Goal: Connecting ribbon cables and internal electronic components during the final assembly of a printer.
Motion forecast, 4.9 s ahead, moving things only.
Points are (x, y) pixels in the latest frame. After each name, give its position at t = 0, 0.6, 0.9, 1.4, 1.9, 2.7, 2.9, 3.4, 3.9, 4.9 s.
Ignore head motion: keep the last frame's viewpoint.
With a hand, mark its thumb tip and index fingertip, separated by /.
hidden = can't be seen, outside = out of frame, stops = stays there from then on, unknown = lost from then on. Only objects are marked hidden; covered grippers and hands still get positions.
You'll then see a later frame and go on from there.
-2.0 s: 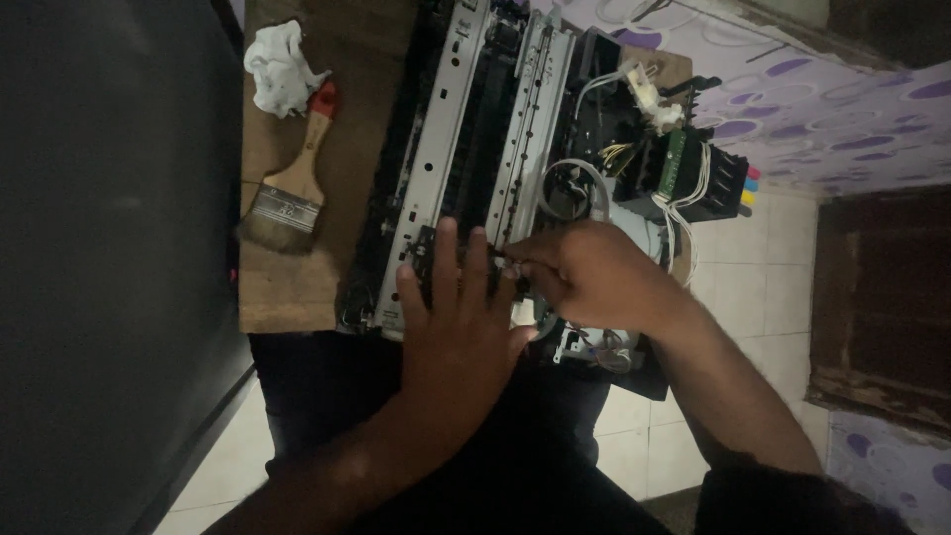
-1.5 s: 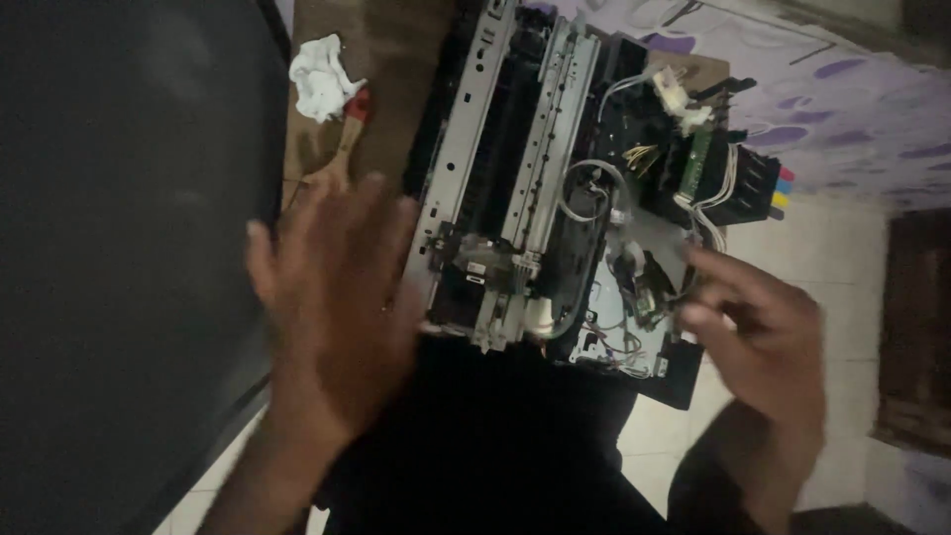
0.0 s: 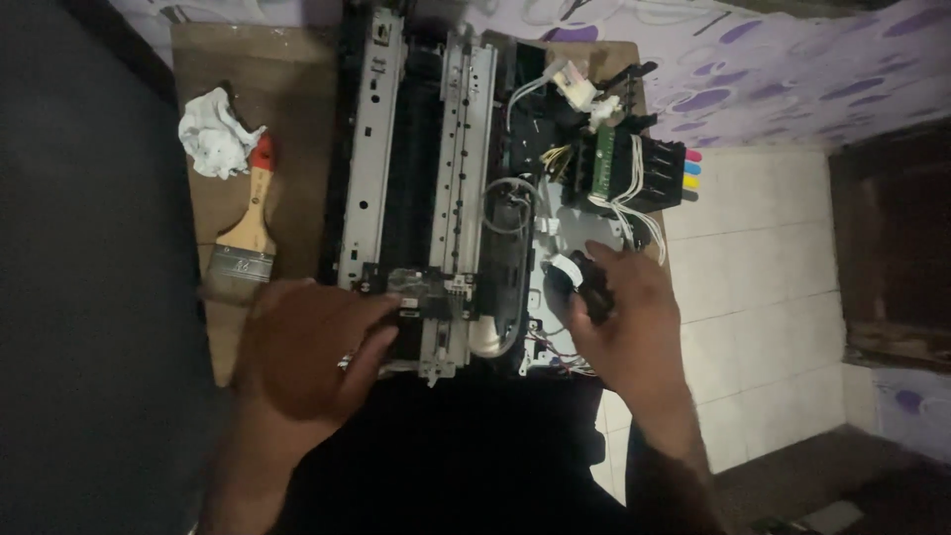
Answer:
small green circuit board: (591, 285) (534, 260) (502, 246) (441, 219) (435, 239) (502, 330) (525, 324) (518, 317) (481, 265) (405, 287)
white flat ribbon cable: (565, 269) (526, 324) (462, 300) (456, 311) (467, 319) (541, 345) (539, 350) (530, 349) (505, 298) (441, 300)
left hand: (391, 336)/(391, 305) (517, 358)/(516, 260) (482, 315)/(485, 297) (446, 319)/(455, 274) (491, 338)/(500, 277) (548, 364)/(538, 312) (540, 366)/(529, 301) (502, 375)/(510, 336) (413, 321)/(409, 294) (429, 359)/(415, 315)
right hand: (578, 304)/(590, 248) (585, 291)/(552, 251) (503, 292)/(454, 240) (516, 370)/(514, 302) (479, 340)/(496, 305) (536, 380)/(556, 282) (543, 368)/(566, 291) (548, 358)/(556, 313) (506, 307)/(505, 271) (439, 321)/(429, 270)

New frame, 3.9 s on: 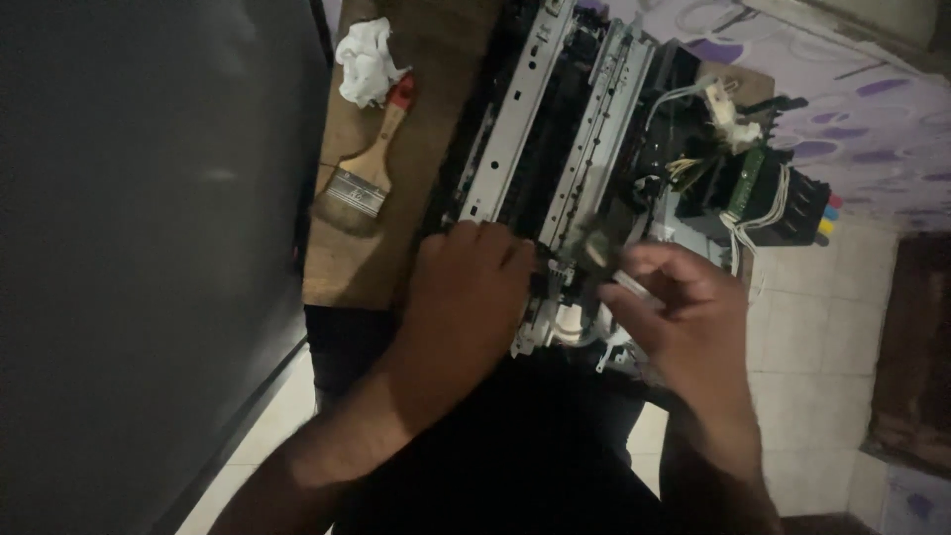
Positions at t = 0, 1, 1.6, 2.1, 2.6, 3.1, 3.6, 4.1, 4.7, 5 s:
open printer chassis: (597, 181) (597, 181) (597, 181) (597, 181) (597, 181) (597, 181) (616, 193) (625, 192) (609, 204) (609, 204)
small green circuit board: (599, 248) (523, 257) (516, 256) (520, 262) (524, 237) (528, 213) stops
white flat ribbon cable: (630, 285) (566, 273) (559, 269) (560, 316) (610, 261) stops
left hand: (516, 285)/(521, 258) (518, 326)/(517, 280) (517, 339)/(521, 276) (517, 319)/(518, 264) (544, 304)/(555, 254) (500, 225)/(482, 182) (545, 155)/(499, 151) (551, 97)/(509, 82) (451, 120)/(439, 73) (370, 182)/(381, 198)
right hand: (610, 297)/(621, 261) (542, 292)/(546, 239) (539, 273)/(524, 241) (549, 295)/(529, 251) (633, 329)/(648, 280) (803, 336)/(775, 310) (830, 285)/(776, 265) (872, 307)/(788, 282) (801, 324)/(758, 296) (839, 312)/(825, 324)

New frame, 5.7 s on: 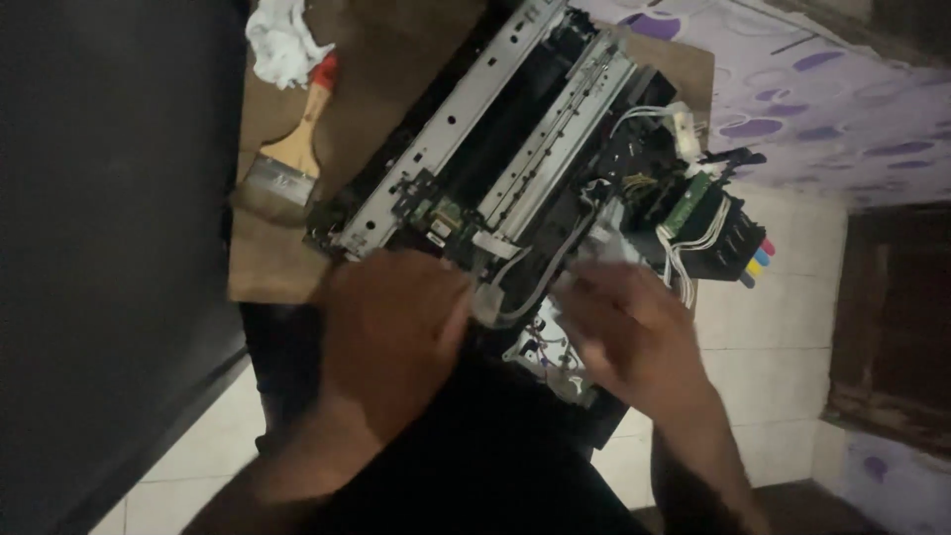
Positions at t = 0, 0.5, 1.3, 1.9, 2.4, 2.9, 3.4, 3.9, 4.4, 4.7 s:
white flat ribbon cable: (498, 247) (497, 256) (506, 266) (506, 269) (508, 270) (519, 298) (521, 279) stops
left hand: (467, 297)/(452, 297) (511, 312)/(486, 322) (470, 252)/(456, 246) (462, 240)/(455, 249) (459, 245)/(459, 241) (485, 266)/(481, 262) (504, 272)/(496, 258) (494, 281)/(499, 252) (492, 281)/(499, 260) (487, 277)/(489, 268)
right hand: (573, 324)/(565, 293) (518, 275)/(509, 266) (507, 269)/(527, 285) (488, 276)/(505, 284) (492, 274)/(508, 278) (509, 273)/(516, 276) (511, 275)/(519, 274) (508, 281)/(518, 276) (510, 280)/(525, 281) (508, 278)/(515, 269)

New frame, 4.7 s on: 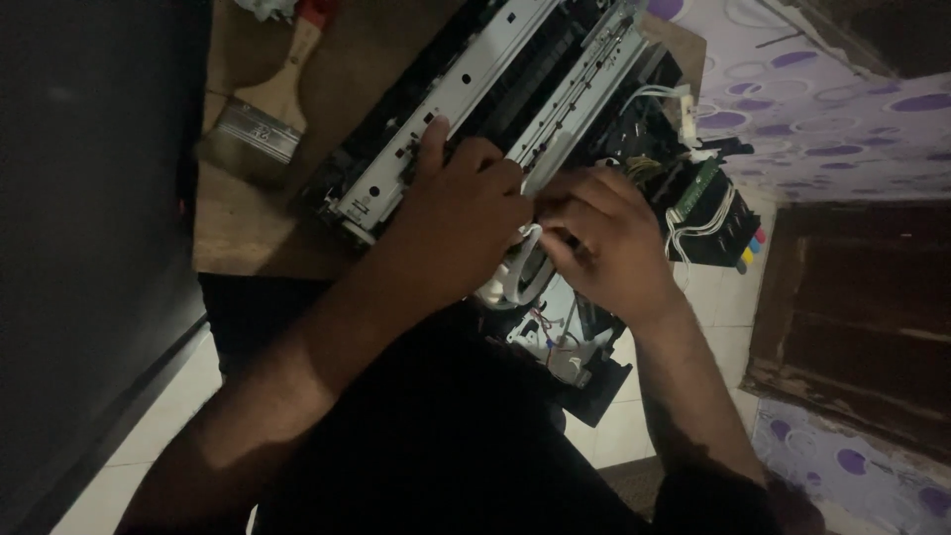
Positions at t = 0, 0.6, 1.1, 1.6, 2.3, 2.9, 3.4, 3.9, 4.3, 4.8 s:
white flat ribbon cable: (530, 235) (532, 236) (529, 234) (522, 238) (534, 234) (538, 225) (538, 226) (535, 223) (536, 223) (536, 215)
left hand: (504, 234)/(508, 224) (513, 236)/(512, 223) (511, 233)/(510, 223) (507, 234)/(513, 218) (511, 232)/(516, 220) (514, 228)/(525, 218) (517, 228)/(527, 216) (519, 226)/(524, 214) (519, 223)/(524, 213) (533, 241)/(539, 193)
right hand: (535, 235)/(547, 227) (537, 249)/(549, 241) (535, 245)/(550, 248) (529, 245)/(539, 246) (545, 243)/(552, 224) (549, 234)/(554, 223) (541, 254)/(551, 234) (535, 250)/(553, 234) (552, 238)/(555, 235) (554, 231)/(554, 229)

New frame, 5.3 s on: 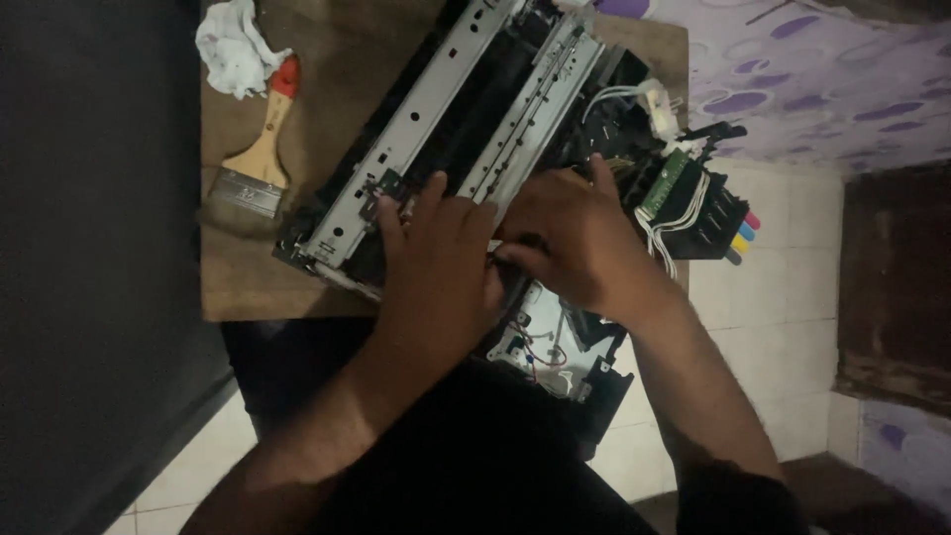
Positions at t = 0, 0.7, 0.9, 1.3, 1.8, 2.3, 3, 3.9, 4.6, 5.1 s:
left hand: (492, 275)/(492, 212) (496, 233)/(488, 221) (488, 250)/(487, 237) (486, 252)/(486, 239) (483, 251)/(486, 236) (481, 253)/(485, 235) (485, 251)/(488, 235) (494, 243)/(485, 236) (487, 237)/(490, 231) (490, 249)/(493, 235)
right hand: (513, 261)/(515, 251) (496, 251)/(499, 241) (495, 253)/(499, 247) (492, 255)/(497, 249) (489, 257)/(496, 250) (492, 255)/(499, 250) (489, 253)/(500, 253) (494, 255)/(502, 245) (493, 241)/(504, 241) (495, 244)/(506, 243)

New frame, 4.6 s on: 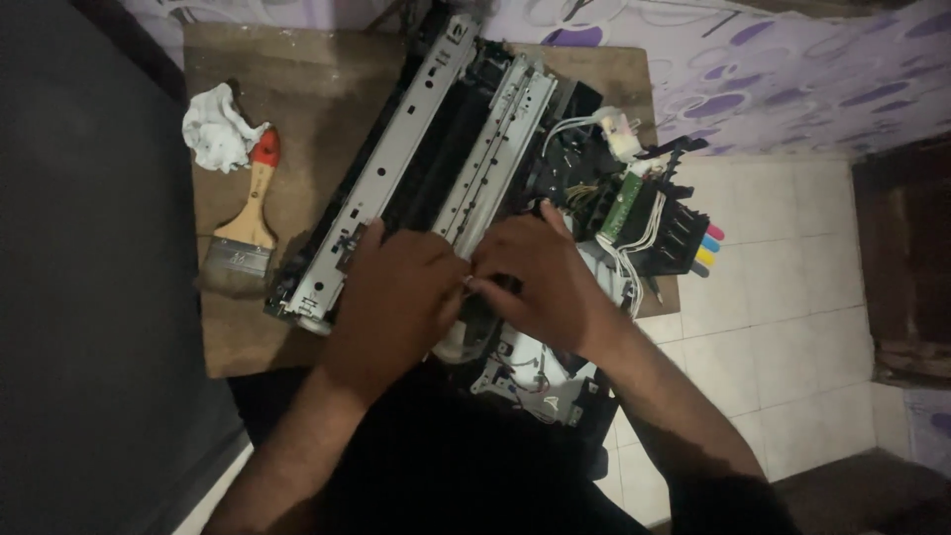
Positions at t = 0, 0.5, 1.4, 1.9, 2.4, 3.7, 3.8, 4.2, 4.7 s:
white flat ribbon cable: (468, 282) (467, 291) (456, 286) (452, 281) (452, 279) (470, 320) (474, 318) (472, 307) (465, 296)
left hand: (463, 283)/(465, 276) (468, 294)/(470, 279) (458, 301)/(450, 290) (465, 304)/(443, 298) (463, 276)/(444, 313) (456, 276)/(442, 288) (460, 277)/(446, 287) (461, 263)/(442, 283) (458, 270)/(443, 280)
right hand: (471, 285)/(483, 283) (473, 288)/(485, 284) (476, 302)/(473, 280) (471, 289)/(467, 274) (465, 285)/(471, 273) (465, 292)/(466, 289) (471, 293)/(471, 288) (472, 291)/(464, 283) (467, 293)/(458, 283)

